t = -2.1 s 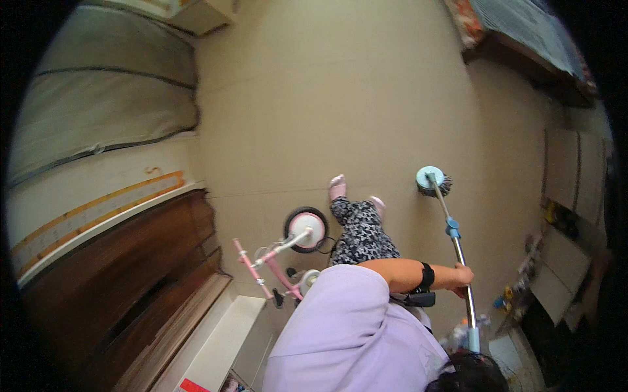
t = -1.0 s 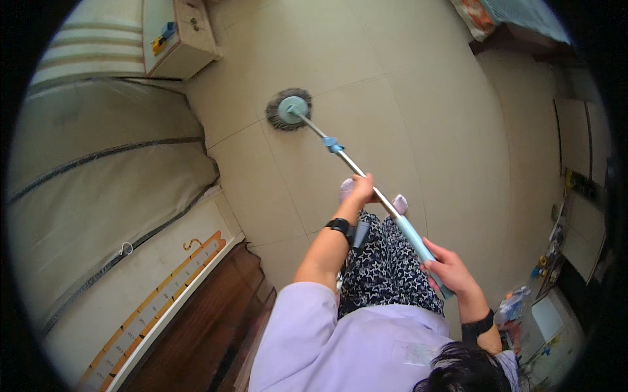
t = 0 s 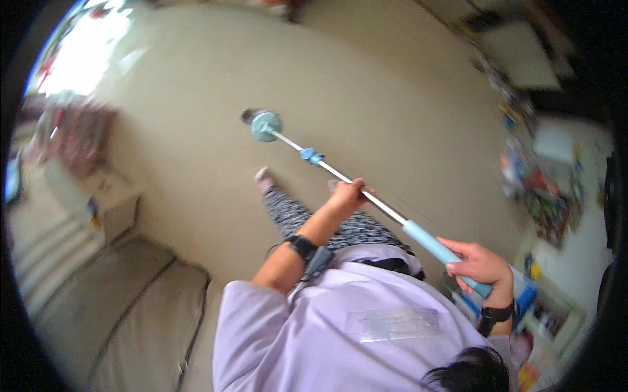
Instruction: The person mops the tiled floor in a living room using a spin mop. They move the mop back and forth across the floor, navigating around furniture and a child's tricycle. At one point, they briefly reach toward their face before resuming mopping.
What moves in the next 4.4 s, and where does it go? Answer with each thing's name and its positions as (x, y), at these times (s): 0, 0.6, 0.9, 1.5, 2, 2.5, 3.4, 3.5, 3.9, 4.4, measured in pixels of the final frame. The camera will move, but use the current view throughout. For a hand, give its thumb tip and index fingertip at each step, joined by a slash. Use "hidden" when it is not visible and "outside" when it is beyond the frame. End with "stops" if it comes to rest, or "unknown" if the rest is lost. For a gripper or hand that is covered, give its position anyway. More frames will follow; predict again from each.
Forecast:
light blue spin mop with steel pole: (312, 156) (218, 198) (251, 168) (446, 183) (381, 127) (190, 189) (418, 162) (444, 190) (486, 221) (439, 113)
left hand: (363, 181)/(366, 185) (254, 197)/(260, 198) (300, 178)/(306, 183) (450, 238)/(447, 236) (423, 175)/(423, 184) (240, 189)/(253, 196) (429, 236)/(426, 230) (444, 260)/(443, 257) (477, 276)/(470, 283) (440, 181)/(431, 189)
right hand: (454, 273)/(441, 241) (289, 224)/(279, 204) (364, 234)/(354, 209) (481, 335)/(479, 313) (505, 308)/(499, 269) (270, 245)/(261, 214) (511, 299)/(500, 282) (511, 324)/(500, 312) (507, 373)/(505, 352) (535, 317)/(523, 280)

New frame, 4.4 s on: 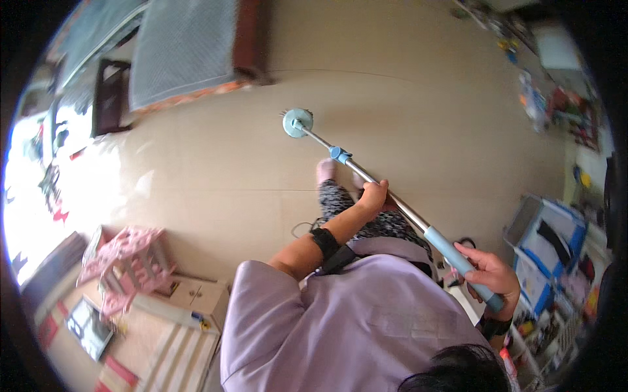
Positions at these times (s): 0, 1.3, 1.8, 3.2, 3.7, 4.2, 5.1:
light blue spin mop with steel pole: (339, 155) (466, 164) (379, 103) (349, 114) (294, 175) (301, 164) (354, 170)
left hand: (382, 180)/(382, 186) (481, 217)/(477, 212) (429, 131)/(417, 131) (402, 127)/(399, 136) (334, 163)/(341, 166) (292, 154)/(299, 159) (288, 151)/(288, 141)
right hand: (466, 277)/(455, 245) (515, 272)/(510, 258) (514, 190)/(499, 170) (472, 158)/(460, 148) (397, 146)/(378, 142) (378, 70)/(370, 61) (384, 50)/(376, 44)

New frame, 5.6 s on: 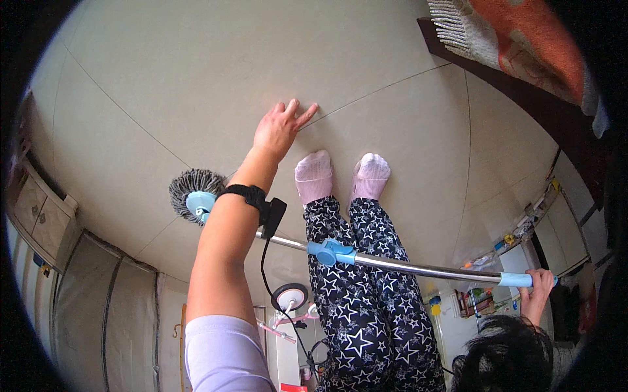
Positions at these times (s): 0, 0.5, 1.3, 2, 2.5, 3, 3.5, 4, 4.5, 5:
light blue spin mop with steel pole: (332, 252) (323, 252) (316, 252) (310, 253) (309, 251) (312, 248) (313, 240) (301, 245) (306, 280) (284, 320)
left hand: (287, 126)/(312, 108) (286, 130)/(312, 112) (283, 133)/(312, 115) (284, 135)/(312, 119) (286, 137)/(302, 122) (297, 127)/(299, 121) (265, 170)/(260, 171) (251, 303)/(248, 302) (272, 376)/(260, 373) (220, 357)/(220, 353)
right hand: (523, 287)/(531, 274) (517, 282)/(525, 268) (511, 278)/(518, 264) (506, 274)/(512, 261) (502, 272)/(510, 259) (503, 272)/(507, 258) (495, 262)/(500, 249) (479, 268)/(484, 253) (486, 272)/(488, 252) (470, 328)/(479, 308)

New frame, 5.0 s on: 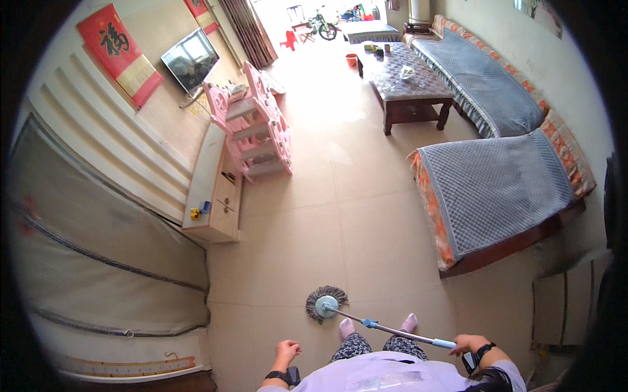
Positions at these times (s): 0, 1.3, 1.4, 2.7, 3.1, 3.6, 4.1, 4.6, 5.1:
light blue spin mop with steel pole: (370, 323) (309, 191) (307, 188) (370, 327) (375, 314) (330, 210) (328, 207) (368, 341) (387, 331)
left hand: (298, 345)/(299, 344) (333, 217)/(337, 222) (330, 212)/(334, 217) (368, 374)/(366, 374) (369, 358)/(366, 362) (338, 243)/(337, 248) (334, 239)/(332, 242) (342, 380)/(339, 379) (357, 364)/(354, 366)
right hand: (448, 356)/(453, 353) (363, 252)/(360, 237) (356, 244)/(354, 229) outside outside (338, 271)/(342, 261) (329, 258)/(335, 258) outside outside

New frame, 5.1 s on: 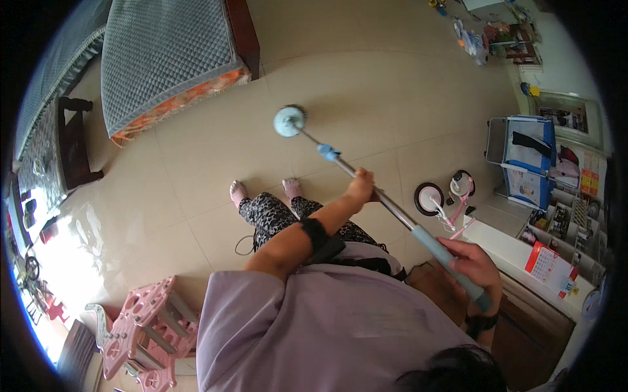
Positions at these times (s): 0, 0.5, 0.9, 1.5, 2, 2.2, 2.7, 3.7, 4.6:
light blue spin mop with steel pole: (329, 153) (149, 191) (116, 221) (205, 165) (160, 203) (127, 228) (191, 175) (121, 209) (107, 162)
left hand: (369, 172)/(372, 174) (203, 171)/(207, 173) (146, 213)/(149, 214) (291, 184)/(281, 182) (214, 187)/(219, 190) (163, 210)/(166, 211) (246, 167)/(250, 173) (153, 188)/(159, 188) (144, 152)/(148, 154)
right hand: (452, 266)/(440, 241) (229, 224)/(225, 195) (149, 231)/(152, 219) (286, 231)/(290, 213) (220, 213)/(223, 199) (161, 218)/(166, 210) (258, 231)/(266, 210) (167, 217)/(171, 193) (155, 177)/(159, 165)

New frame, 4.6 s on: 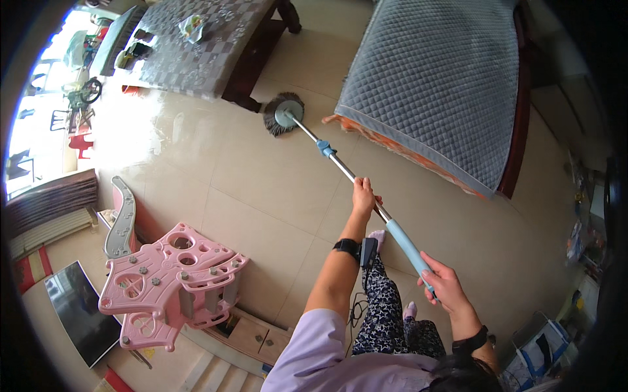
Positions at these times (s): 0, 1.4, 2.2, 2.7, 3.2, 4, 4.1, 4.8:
light blue spin mop with steel pole: (325, 148) (474, 314) (412, 224) (378, 280) (477, 299) (459, 248) (446, 246) (485, 307)
left hand: (368, 177)/(368, 182) (449, 347)/(451, 342) (423, 229)/(424, 231) (391, 274)/(388, 274) (476, 332)/(472, 326) (467, 258)/(464, 264) (451, 249)/(450, 255) (482, 308)/(480, 311)
right hand: (425, 274)/(423, 254) outside (463, 327)/(462, 309) (445, 340)/(443, 324) (491, 383)/(493, 373) (494, 337)/(495, 322) (487, 329)/(487, 314) (501, 363)/(504, 353)

